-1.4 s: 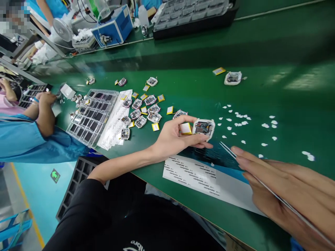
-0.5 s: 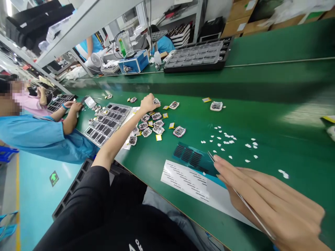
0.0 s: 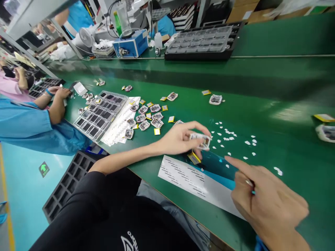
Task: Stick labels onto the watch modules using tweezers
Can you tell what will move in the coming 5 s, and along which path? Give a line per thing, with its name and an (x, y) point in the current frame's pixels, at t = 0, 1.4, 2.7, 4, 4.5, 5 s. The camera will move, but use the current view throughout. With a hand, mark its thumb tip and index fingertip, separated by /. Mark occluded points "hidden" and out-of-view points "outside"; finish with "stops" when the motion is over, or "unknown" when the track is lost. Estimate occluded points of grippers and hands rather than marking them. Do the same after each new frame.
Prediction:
metal tweezers: (250, 183) (219, 179) (210, 179) (224, 169) (230, 167) (252, 197)
white watch module with battery: (201, 142) (191, 151) (191, 151) (197, 158) (200, 159) (202, 171)
left hand: (210, 144)/(208, 137) (200, 155)/(202, 156) (200, 163)/(199, 158) (203, 170)/(209, 163) (211, 174)/(216, 166) (208, 179)/(214, 183)
right hand: (238, 166)/(236, 154) (215, 166)/(202, 163) (212, 173)/(208, 152) (206, 162)/(208, 168) (213, 160)/(216, 173) (244, 189)/(241, 216)

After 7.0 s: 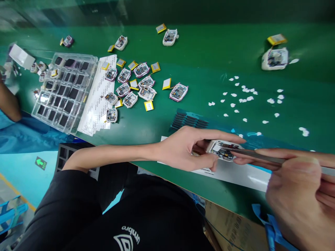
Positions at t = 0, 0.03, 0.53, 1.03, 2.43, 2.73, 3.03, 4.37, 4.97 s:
metal tweezers: (277, 161) (277, 161) (273, 159) (282, 149) (300, 117) (279, 128) outside (265, 163) (265, 163)
white watch module with battery: (224, 150) (223, 150) (223, 150) (225, 107) hidden hidden hidden (225, 101) hidden
left hand: (217, 159)/(249, 147) (217, 159)/(249, 147) (219, 156)/(245, 147) (214, 109)/(228, 103) (208, 117)/(228, 120) (192, 81)/(197, 81) (210, 91)/(205, 97) (228, 116)/(200, 113) (221, 110)/(204, 103)
right hand: (280, 155)/(251, 160) (280, 157)/(249, 158) (244, 172)/(242, 155) (271, 151)/(254, 138) (274, 119)/(261, 98) (256, 126)/(258, 110) unknown

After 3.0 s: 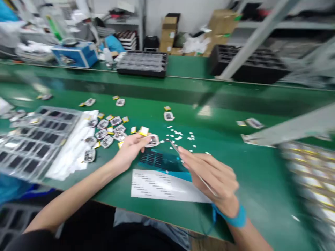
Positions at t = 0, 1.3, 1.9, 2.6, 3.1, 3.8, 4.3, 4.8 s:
metal tweezers: (194, 169) (181, 175) (181, 175) (180, 174) (184, 171) (189, 167) (183, 174) (178, 175)
white watch module with battery: (152, 140) (146, 146) (147, 144) (121, 111) (109, 106) stops
white watch module with battery: (120, 102) (120, 102) (120, 102) (120, 102) (107, 103) (152, 148) (154, 162) (152, 159)
left hand: (153, 137)/(153, 140) (163, 151)/(152, 149) (160, 148)/(154, 143) (131, 109)/(132, 107) (111, 100)/(106, 99) (160, 140)/(149, 138) (168, 157)/(165, 153) (162, 158)/(163, 155)
right hand: (187, 163)/(183, 155) (179, 173)/(166, 163) (177, 165)/(167, 159) (178, 170)/(170, 171) unknown

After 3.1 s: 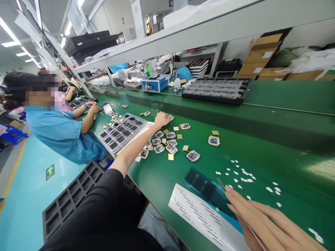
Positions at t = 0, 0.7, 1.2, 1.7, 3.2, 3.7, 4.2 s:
metal tweezers: (250, 216) (262, 214) (247, 219) (240, 218) (247, 215) (242, 210) (233, 214)
white watch module with battery: (170, 118) (218, 169) (222, 196) (217, 194) (211, 197) stops
left hand: (172, 116)/(168, 115) (220, 166)/(206, 160) (228, 187)/(223, 183) (217, 187)/(220, 185) (218, 191)/(217, 190) (218, 190)/(215, 187) (215, 192)/(216, 188)

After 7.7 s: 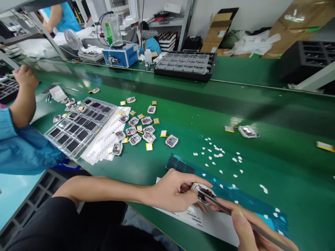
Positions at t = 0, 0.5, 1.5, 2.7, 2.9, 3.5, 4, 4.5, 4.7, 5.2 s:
metal tweezers: (275, 210) (287, 189) (242, 204) (236, 210) (230, 211) (239, 199) (232, 204) (228, 200) (220, 204) (217, 206)
white watch module with battery: (203, 192) (200, 170) (165, 116) stops
white watch module with battery: (152, 109) (152, 109) (147, 104) (202, 184) (198, 181) (201, 183) (202, 184) (200, 179) (199, 181) (202, 184)
left hand: (202, 199)/(216, 189) (199, 159)/(205, 158) (150, 104)/(149, 98) (205, 182)/(205, 186) (201, 180)/(202, 185) (200, 183)/(207, 185) (202, 181)/(206, 186) (197, 178)/(197, 172) (198, 181)/(198, 175) (199, 185)/(197, 183)

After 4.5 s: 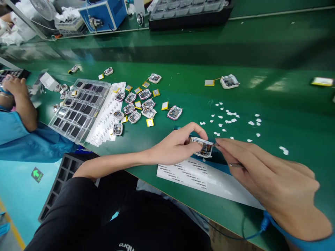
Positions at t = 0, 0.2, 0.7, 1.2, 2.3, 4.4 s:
metal tweezers: (238, 165) (227, 169) (224, 172) (238, 157) (266, 177) (262, 171)
white watch module with battery: (202, 147) (200, 149) (201, 151) (200, 155) (208, 155) (219, 162)
left hand: (203, 146)/(203, 141) (203, 150)/(203, 144) (204, 154)/(202, 152) (206, 157)/(202, 151) (218, 155)/(211, 157) (213, 169)/(238, 156)
right hand: (231, 147)/(215, 136) (226, 154)/(211, 140) (218, 157)/(206, 144) (209, 150)/(203, 153) (265, 162)/(242, 182) (279, 168)/(256, 173)

